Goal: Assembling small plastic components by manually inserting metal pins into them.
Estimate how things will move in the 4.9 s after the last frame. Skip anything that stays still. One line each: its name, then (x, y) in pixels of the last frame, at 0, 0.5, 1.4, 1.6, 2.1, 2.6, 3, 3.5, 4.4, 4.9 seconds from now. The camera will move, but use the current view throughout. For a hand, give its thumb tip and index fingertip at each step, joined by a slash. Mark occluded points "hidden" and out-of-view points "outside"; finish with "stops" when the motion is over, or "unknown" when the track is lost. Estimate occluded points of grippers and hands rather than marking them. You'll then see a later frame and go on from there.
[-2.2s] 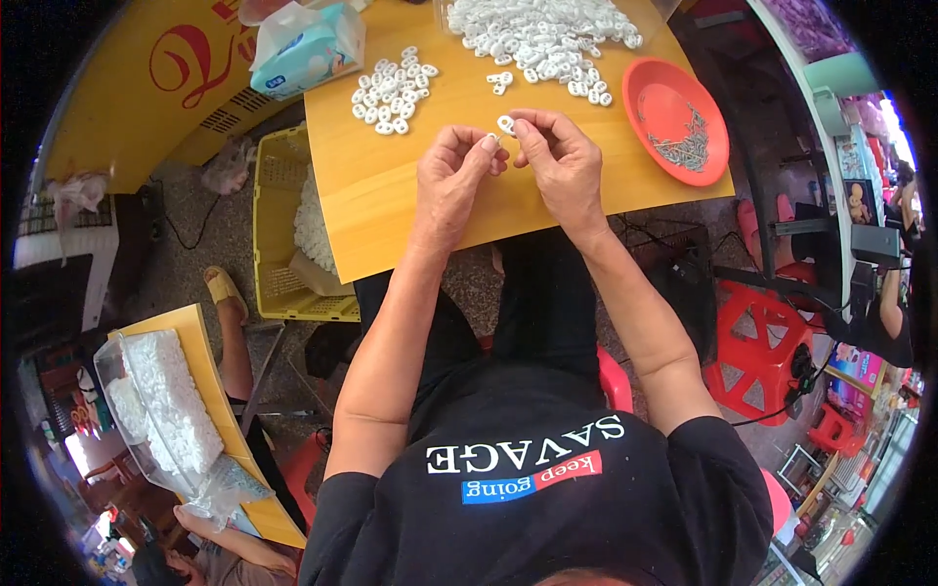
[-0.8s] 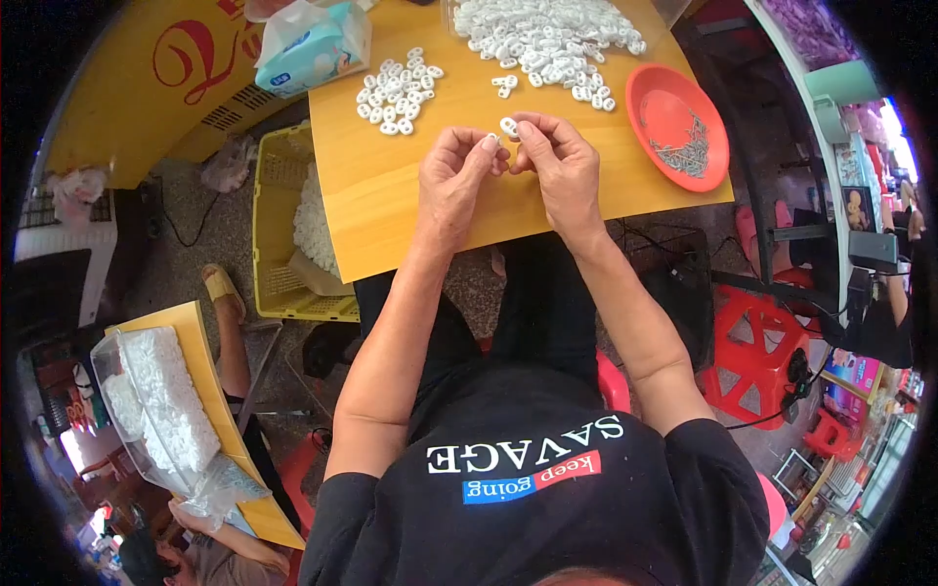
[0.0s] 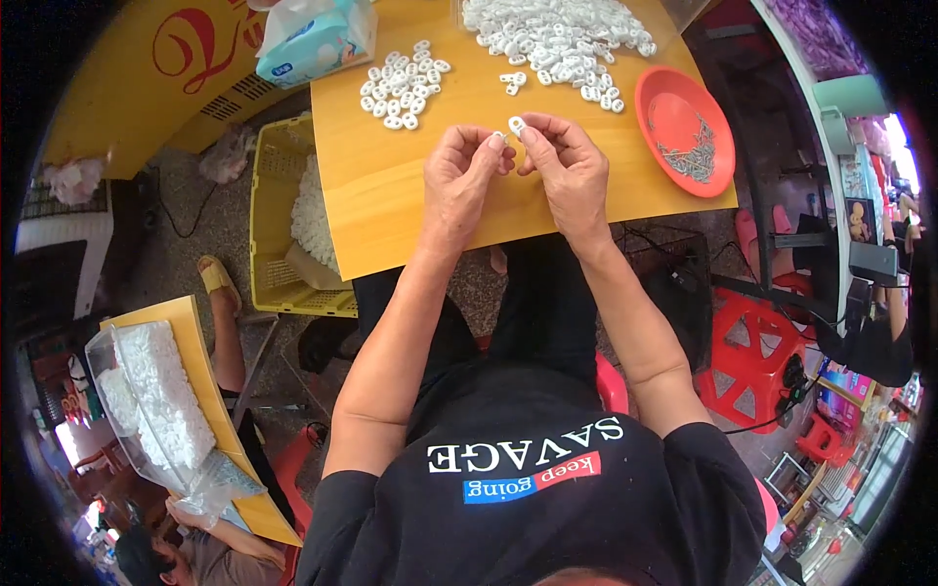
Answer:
white oval plastic piece: (498, 138) (498, 138) (500, 140) (502, 140) (505, 141) (508, 139) (510, 140) (510, 138) (511, 137) (499, 169)
white oval plastic piece: (517, 126) (515, 129) (518, 128) (520, 130) (526, 131) (525, 132) (527, 132) (524, 133) (518, 133) (504, 164)
right hand: (528, 132)/(525, 119) (531, 132)/(518, 119) (530, 133)/(524, 120) (530, 134)/(526, 121) (540, 132)/(526, 120) (541, 133)/(523, 122) (540, 134)/(526, 122) (535, 137)/(530, 121) (526, 141)/(523, 125) (525, 169)/(529, 124)

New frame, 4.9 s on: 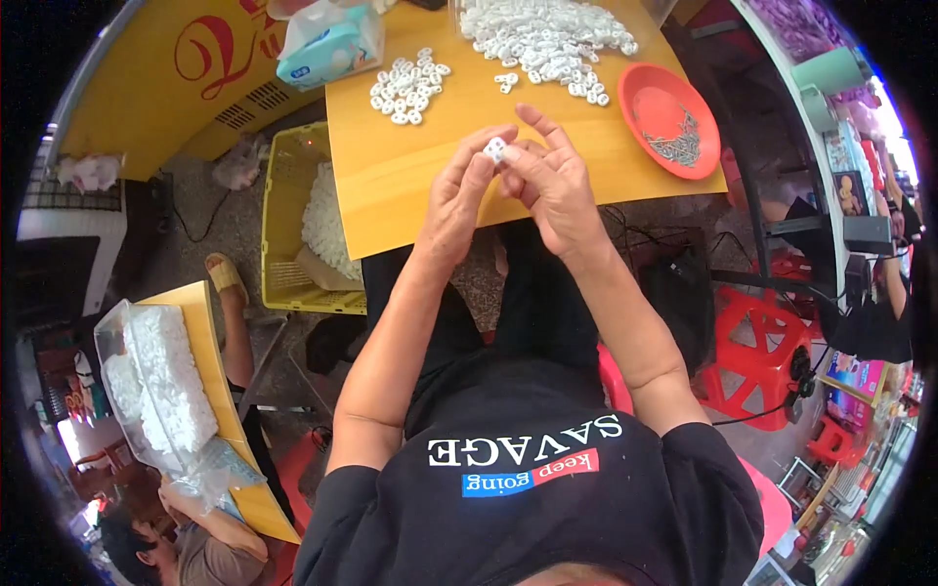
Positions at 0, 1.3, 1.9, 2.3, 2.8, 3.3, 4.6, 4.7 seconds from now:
white oval plastic piece: (506, 88) hidden hidden (502, 124) (508, 129) (498, 127) (492, 119) (492, 119)
left hand: (485, 150)/(507, 136) (364, 195)/(351, 172) (468, 132)/(467, 116) (490, 129)/(489, 117) (503, 134)/(506, 132) (498, 129)/(496, 126) (488, 117)/(490, 114) (488, 117)/(490, 114)
right hand: (515, 149)/(518, 114) (512, 108)/(510, 98) (501, 115)/(508, 109) (509, 119)/(508, 120) (527, 132)/(520, 126) (653, 98)/(649, 95) (516, 115)/(516, 113) (513, 113)/(513, 110)

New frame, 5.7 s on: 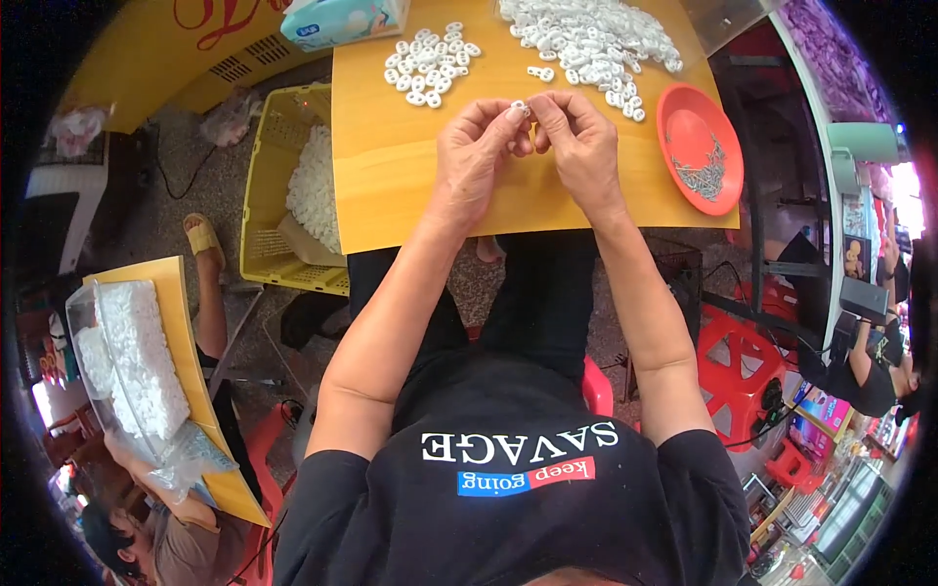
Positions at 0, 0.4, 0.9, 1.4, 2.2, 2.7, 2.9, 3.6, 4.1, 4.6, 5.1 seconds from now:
white oval plastic piece: (547, 75) (547, 75) (547, 75) (547, 75) (547, 75) (547, 75) (547, 75) (547, 95) (540, 107) stops
right hand: (538, 99)/(532, 105) (542, 99)/(535, 105) (537, 106)/(539, 113) (544, 105)/(539, 115) (542, 107)/(543, 117) (536, 109)/(537, 120) (553, 87)/(548, 91) (551, 96)/(548, 87) (548, 109)/(538, 93) (550, 119)/(540, 93) (550, 107)/(538, 89)

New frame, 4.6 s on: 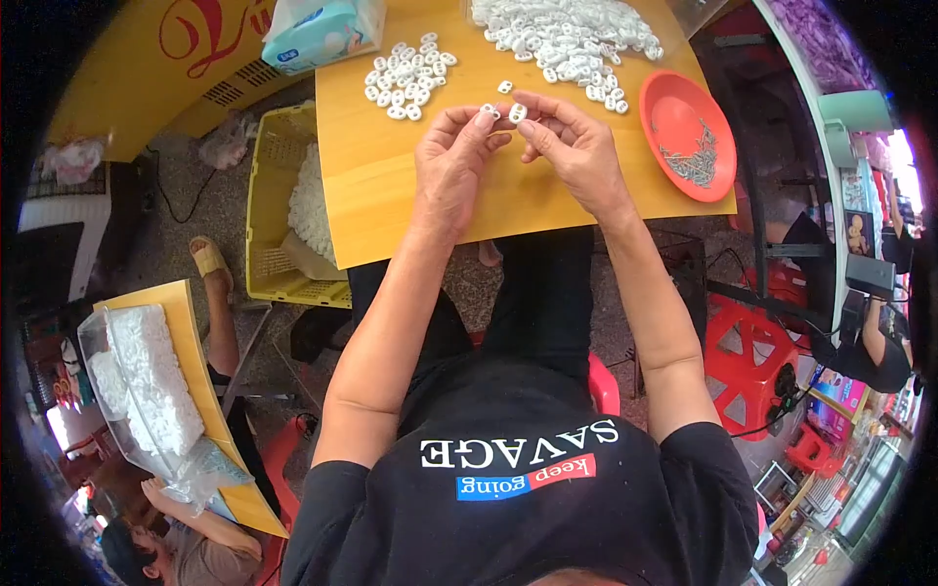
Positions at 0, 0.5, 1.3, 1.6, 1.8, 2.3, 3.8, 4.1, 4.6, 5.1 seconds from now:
white oval plastic piece: (517, 113) (517, 107) (510, 112) (502, 113) (496, 113) (510, 115) hidden hidden hidden hidden
white oval plastic piece: (504, 86) (504, 86) (504, 86) (504, 86) (504, 86) (504, 86) hidden (515, 120) (547, 127) (544, 128)
left hand: (483, 112)/(489, 109) (490, 118)/(493, 117) (504, 122)/(503, 124) (497, 119)/(499, 125) (492, 118)/(494, 122) (497, 117)/(511, 108) (377, 150)/(377, 131) (480, 127)/(485, 117) (500, 125)/(503, 123) unknown
right hand: (527, 120)/(516, 95) (525, 108)/(513, 92) (521, 117)/(516, 103) (511, 119)/(509, 107) (507, 119)/(503, 108) (525, 118)/(524, 84) (507, 87)/(514, 86) (508, 114)/(511, 115) (660, 111)/(657, 106) (655, 125)/(656, 121)

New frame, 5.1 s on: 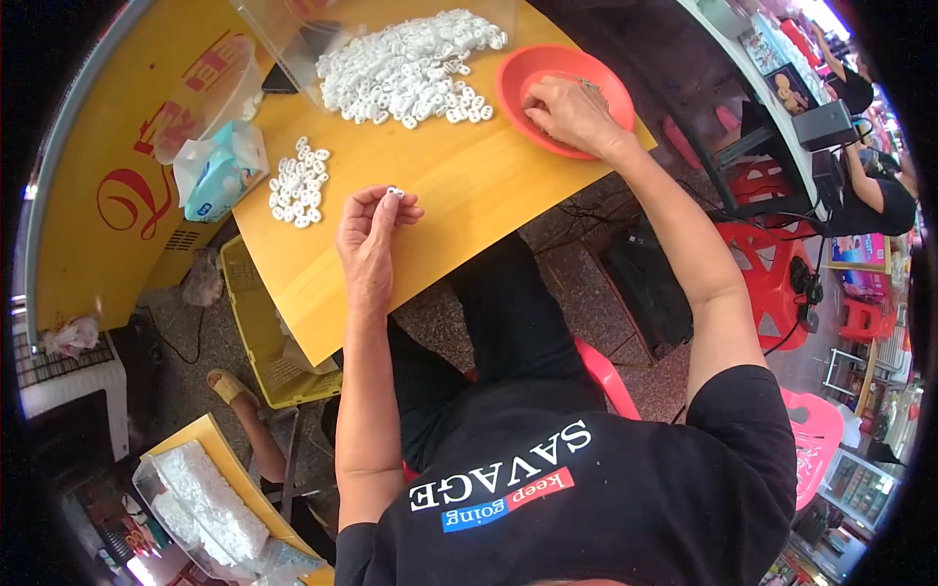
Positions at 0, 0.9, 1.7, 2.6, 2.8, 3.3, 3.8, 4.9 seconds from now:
small metal pin: hidden (562, 90) (402, 179) (405, 181) (403, 183) (406, 185) (403, 187) hidden
right hand: (534, 109)/(535, 103) (571, 85)/(563, 84) (406, 172)/(408, 177) (409, 171)/(412, 174) (405, 175)/(408, 178) (411, 177)/(417, 175) (409, 179)/(416, 180) (408, 148)/(413, 139)

